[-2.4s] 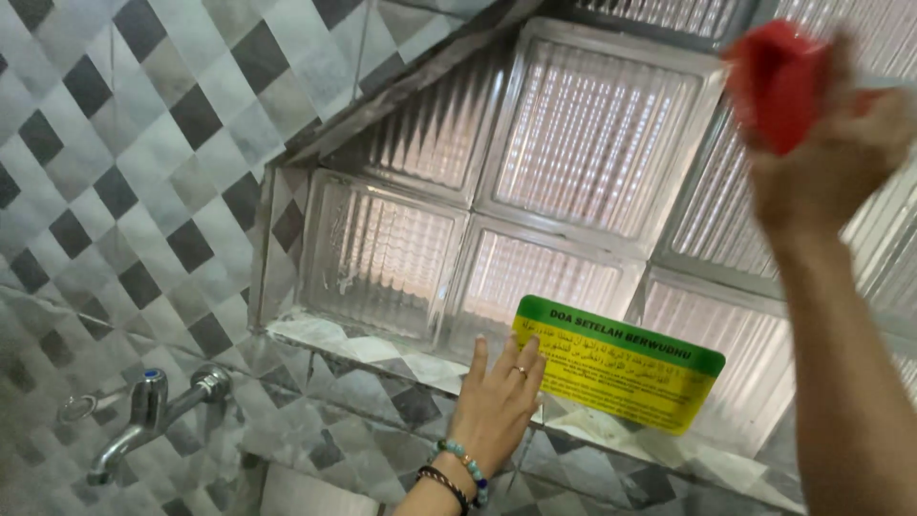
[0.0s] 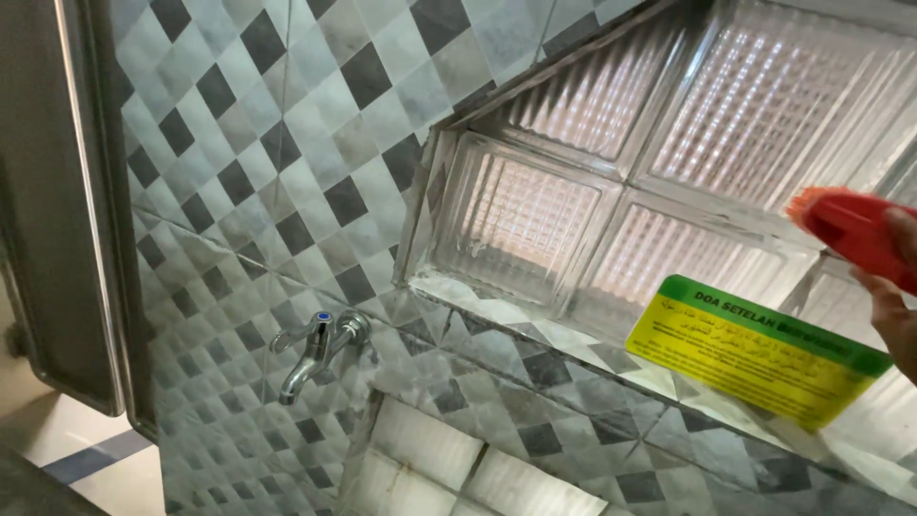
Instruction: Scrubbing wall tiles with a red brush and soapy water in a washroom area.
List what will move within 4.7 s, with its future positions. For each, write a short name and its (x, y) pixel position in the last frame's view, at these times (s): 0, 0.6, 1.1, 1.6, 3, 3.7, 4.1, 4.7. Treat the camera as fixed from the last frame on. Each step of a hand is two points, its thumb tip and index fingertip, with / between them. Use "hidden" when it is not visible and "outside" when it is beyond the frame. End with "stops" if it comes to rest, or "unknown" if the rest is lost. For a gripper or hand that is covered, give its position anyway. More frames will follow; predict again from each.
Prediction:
red scrub brush: (857, 232) outside outside (651, 226) (698, 115) (537, 227) (521, 166) (620, 185)
right hand: (814, 260)/(837, 219) (898, 325)/(898, 290) (892, 311)/(887, 278) (656, 242)/(615, 210) (673, 151)/(648, 110) (556, 235)/(502, 208) (520, 182)/(470, 144) (613, 207)/(558, 178)

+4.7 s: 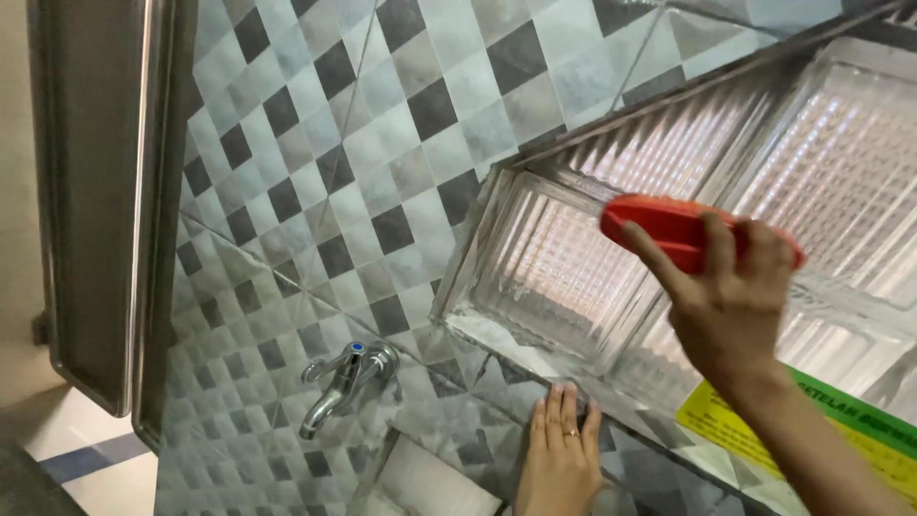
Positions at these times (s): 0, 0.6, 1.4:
red scrub brush: (698, 238) (589, 305) outside
right hand: (684, 259)/(631, 224) (600, 320)/(546, 284) outside

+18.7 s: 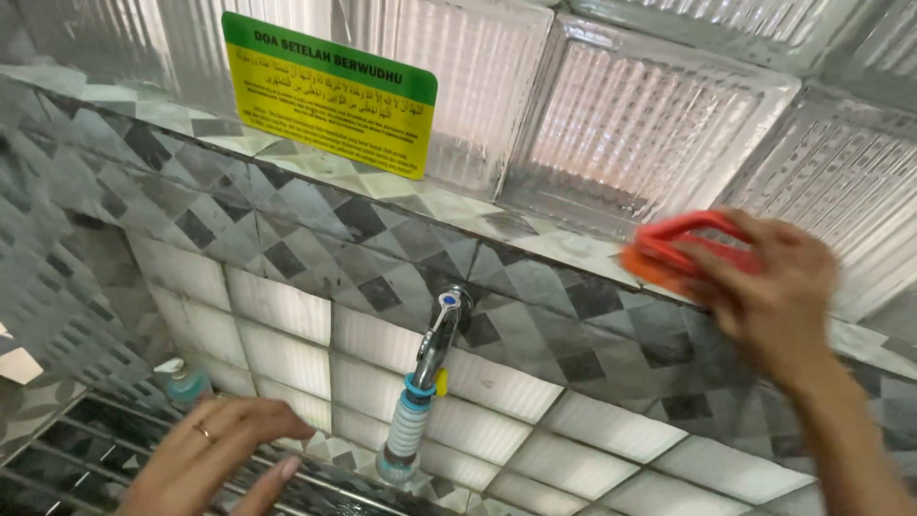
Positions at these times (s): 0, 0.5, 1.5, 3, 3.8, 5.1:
red scrub brush: (696, 255) (548, 234) (799, 299) outside outside outside
left hand: (300, 454)/(305, 425) (590, 272)/(602, 219) (745, 320)/(754, 271) (906, 271)/(899, 261) outside outside
right hand: (688, 291)/(688, 253) (558, 259)/(563, 219) (793, 332)/(821, 254) outside outside outside

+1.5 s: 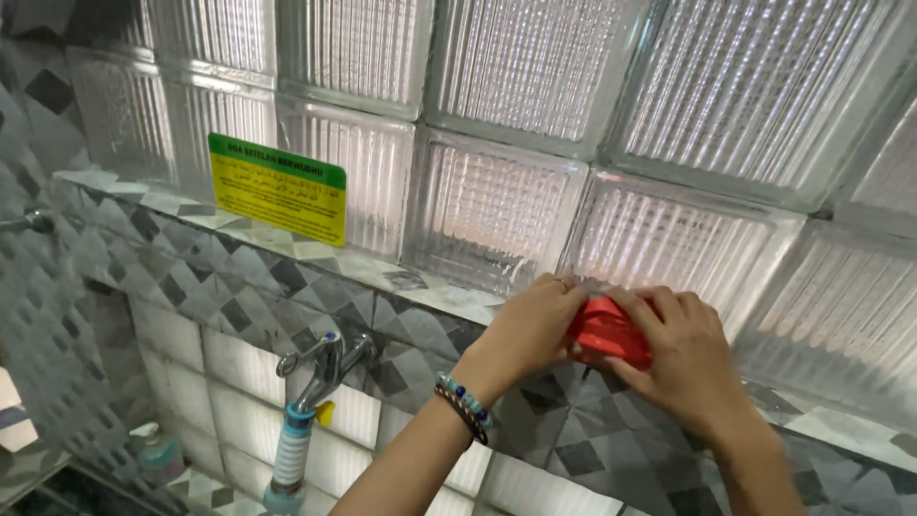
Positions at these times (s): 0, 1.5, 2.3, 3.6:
red scrub brush: (613, 327) (747, 295) outside (810, 146)
left hand: (578, 347)/(578, 302) (688, 301)/(684, 293) (900, 123)/(903, 102) (723, 153)/(736, 131)
right hand: (612, 357)/(618, 286) (743, 317)/(733, 293) outside (776, 177)/(810, 145)

